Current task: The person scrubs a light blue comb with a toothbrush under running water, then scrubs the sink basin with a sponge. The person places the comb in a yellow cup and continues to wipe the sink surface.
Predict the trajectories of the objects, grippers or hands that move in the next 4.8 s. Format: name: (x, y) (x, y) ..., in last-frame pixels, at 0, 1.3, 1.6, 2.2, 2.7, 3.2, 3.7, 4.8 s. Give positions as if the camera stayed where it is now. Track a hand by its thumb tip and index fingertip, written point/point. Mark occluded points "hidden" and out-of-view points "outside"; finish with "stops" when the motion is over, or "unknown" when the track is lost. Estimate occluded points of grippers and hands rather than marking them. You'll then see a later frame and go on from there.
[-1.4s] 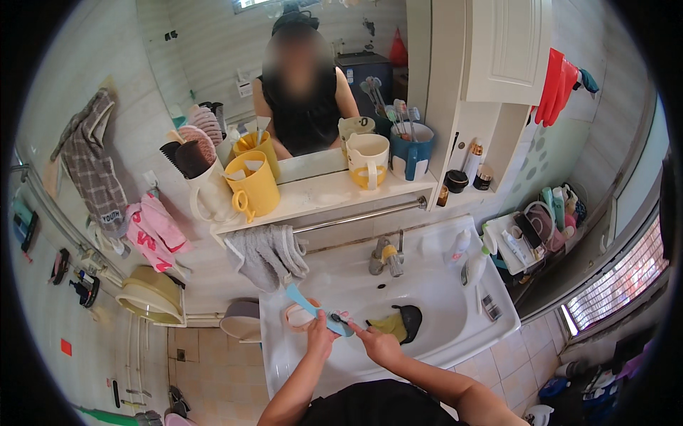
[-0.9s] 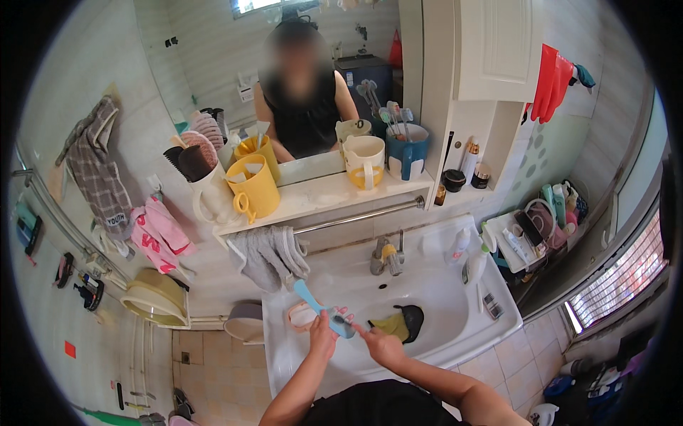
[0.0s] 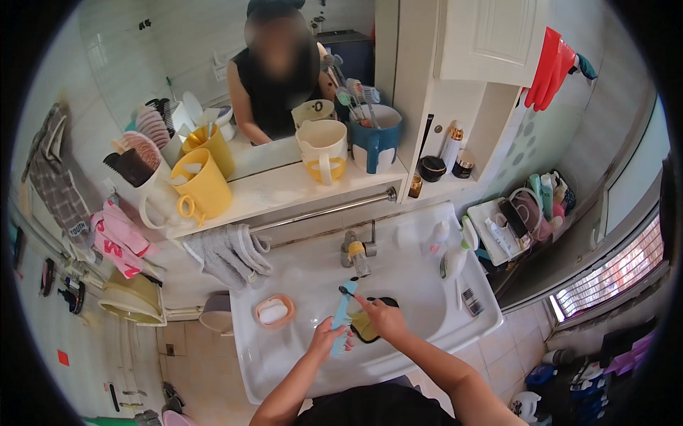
light blue comb: (341, 314) (377, 283) (379, 282) (380, 286) (374, 287) (357, 283) (344, 285) (361, 285)
black toothbrush: (355, 298) (406, 273) (412, 273) (411, 285) (406, 287) (393, 282) (379, 281) (394, 289)
left hand: (344, 326)/(346, 323) (366, 295)/(368, 292) (367, 292)/(367, 291) (361, 274)/(358, 280) (359, 279)/(358, 270) (338, 281)/(342, 275) (330, 279)/(333, 278) (354, 282)/(357, 274)
right hand: (369, 318)/(355, 301) (409, 283)/(411, 269) (410, 283)/(414, 272) (406, 297)/(409, 292) (399, 299)/(401, 294) (387, 293)/(387, 288) (374, 293)/(374, 288) (388, 299)/(386, 296)

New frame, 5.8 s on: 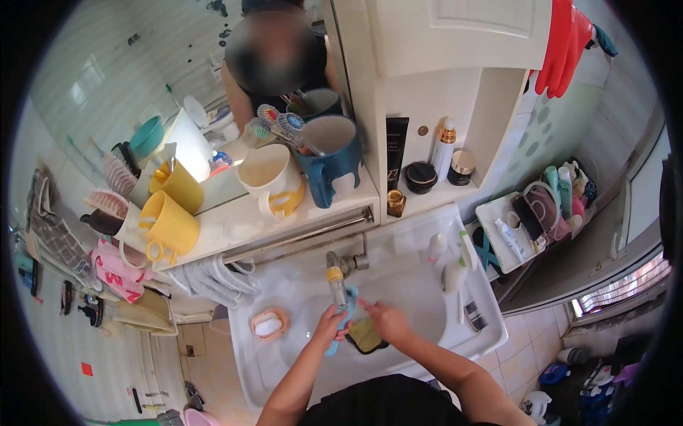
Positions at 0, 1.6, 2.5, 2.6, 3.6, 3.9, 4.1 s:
light blue comb: (343, 319) (344, 324) (333, 303) (333, 303) (349, 301) stops
black toothbrush: (361, 304) (372, 311) (374, 309) (373, 309) (392, 300) (463, 314) (468, 297)
left hand: (347, 314)/(347, 310) (345, 319)/(343, 313) (320, 300)/(316, 292) (319, 299)/(315, 292) (343, 300)/(346, 296) (339, 300)/(351, 293) (337, 297)/(353, 294)
right hand: (376, 317)/(361, 299) (373, 320)/(371, 318) (367, 311)/(366, 303) (365, 311)/(365, 302) (395, 311)/(396, 302) (455, 327)/(464, 312) (463, 315)/(466, 298)

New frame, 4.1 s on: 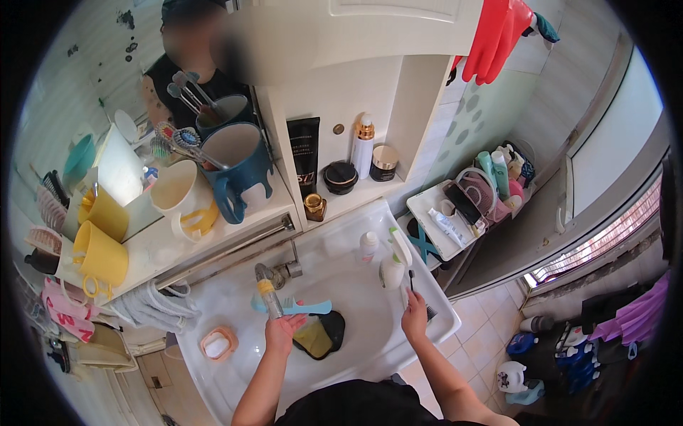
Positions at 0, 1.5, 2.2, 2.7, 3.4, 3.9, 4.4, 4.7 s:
light blue comb: (292, 308) (301, 317) (315, 314) (311, 316) (299, 315) (279, 314) (272, 319) (283, 315)
left hand: (277, 307)/(293, 302) (279, 318)/(276, 308) (285, 308)/(293, 302) (285, 309)/(287, 305) (265, 313)/(271, 309) (253, 311)/(258, 308) (245, 317)/(251, 313) (258, 315)/(260, 309)
right hand: (410, 307)/(410, 290) (334, 298)/(335, 311) (352, 302)/(353, 314) (343, 300)/(344, 313) (306, 310)/(308, 310) (282, 306)/(280, 309) (301, 294)/(289, 303) (284, 311)/(282, 310)

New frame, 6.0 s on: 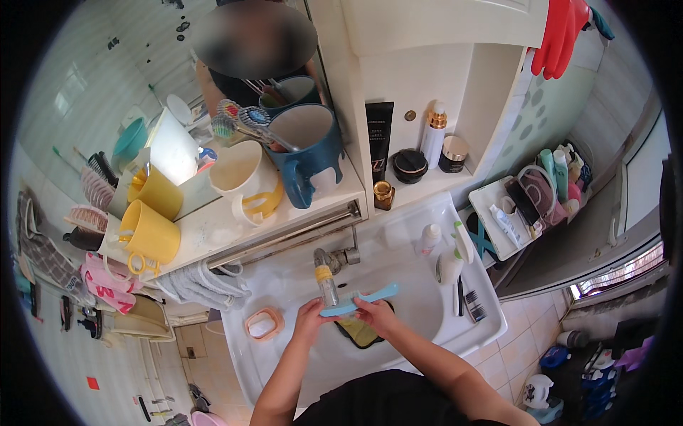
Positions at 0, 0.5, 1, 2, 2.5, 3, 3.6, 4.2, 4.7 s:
light blue comb: (359, 301) (330, 298) (374, 283) (335, 301) (359, 295) (289, 295) (160, 276) (143, 184) (128, 155)
left hand: (321, 300)/(330, 298) (291, 299)/(301, 298) (335, 289)/(348, 285) (306, 312)/(299, 290) (334, 299)/(332, 281) (254, 309)/(252, 298) (110, 315)/(105, 301) (99, 299)/(84, 275) (120, 290)/(112, 272)
right hand: (358, 299)/(356, 297) (335, 291)/(329, 294) (383, 278)/(376, 278) (371, 295)/(362, 290) (393, 299)/(386, 292) (342, 308)/(335, 301) (302, 337)/(283, 321) (88, 230)/(90, 219) (94, 182)/(101, 175)

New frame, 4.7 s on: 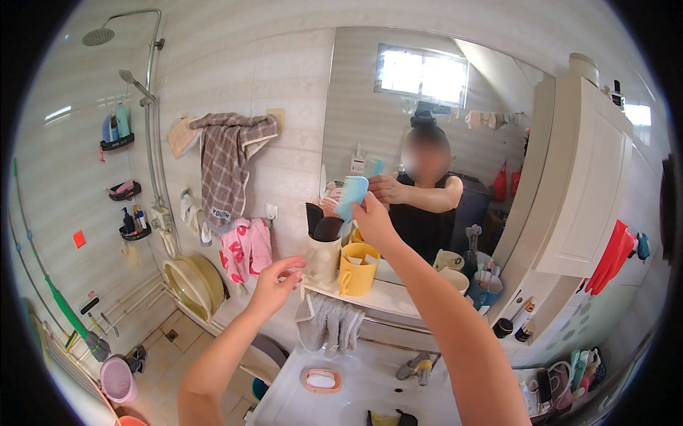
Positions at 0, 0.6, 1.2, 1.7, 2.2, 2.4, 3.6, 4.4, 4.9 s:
light blue comb: (350, 204) (356, 199) (351, 206) (354, 204) (368, 245) (372, 253) stops
yellow and black sponge cloth: (392, 420) (392, 420) (392, 420) (392, 420) (392, 420) (392, 420) (389, 425) outside (406, 424)
left hand: (299, 275)/(302, 259) (324, 233)/(308, 212) (306, 220)/(308, 218) (317, 227)/(314, 222) (317, 242)/(304, 226) (319, 248)/(306, 235) (345, 403)/(350, 400) (349, 424)/(354, 422) (363, 421)/(367, 420)
right hand: (352, 205)/(357, 206) (362, 202)/(363, 199) (359, 208)/(362, 205) (362, 204)/(368, 203) (377, 240)/(380, 228) (385, 243)/(386, 228) outside outside outside

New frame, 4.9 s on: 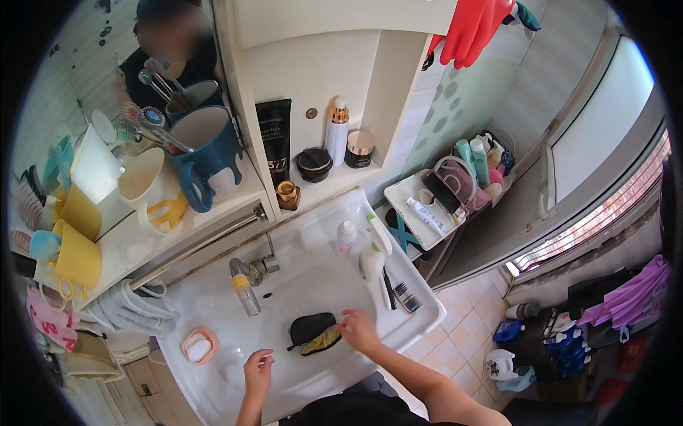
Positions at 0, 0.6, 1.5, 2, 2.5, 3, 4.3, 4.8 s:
black toothbrush: (388, 290) (388, 290) (401, 274) (358, 317) (288, 314) stops
white toothbrush: (383, 292) (383, 292) (395, 275) (355, 322) (288, 316) (286, 313) (282, 316) (282, 320)
left hand: (269, 357)/(271, 352) (264, 358)/(265, 353) (266, 357)/(267, 351) (281, 352)/(283, 347) (264, 309)/(268, 306) (258, 304)/(262, 298) (269, 306)/(273, 305) (272, 306)/(280, 301)
right hand: (340, 327)/(343, 324) (384, 298)/(401, 280) (398, 293)/(405, 289) (370, 334)/(374, 323) (297, 328)/(301, 325) (289, 322)/(293, 320) (298, 316)/(292, 311) (301, 315)/(295, 313)

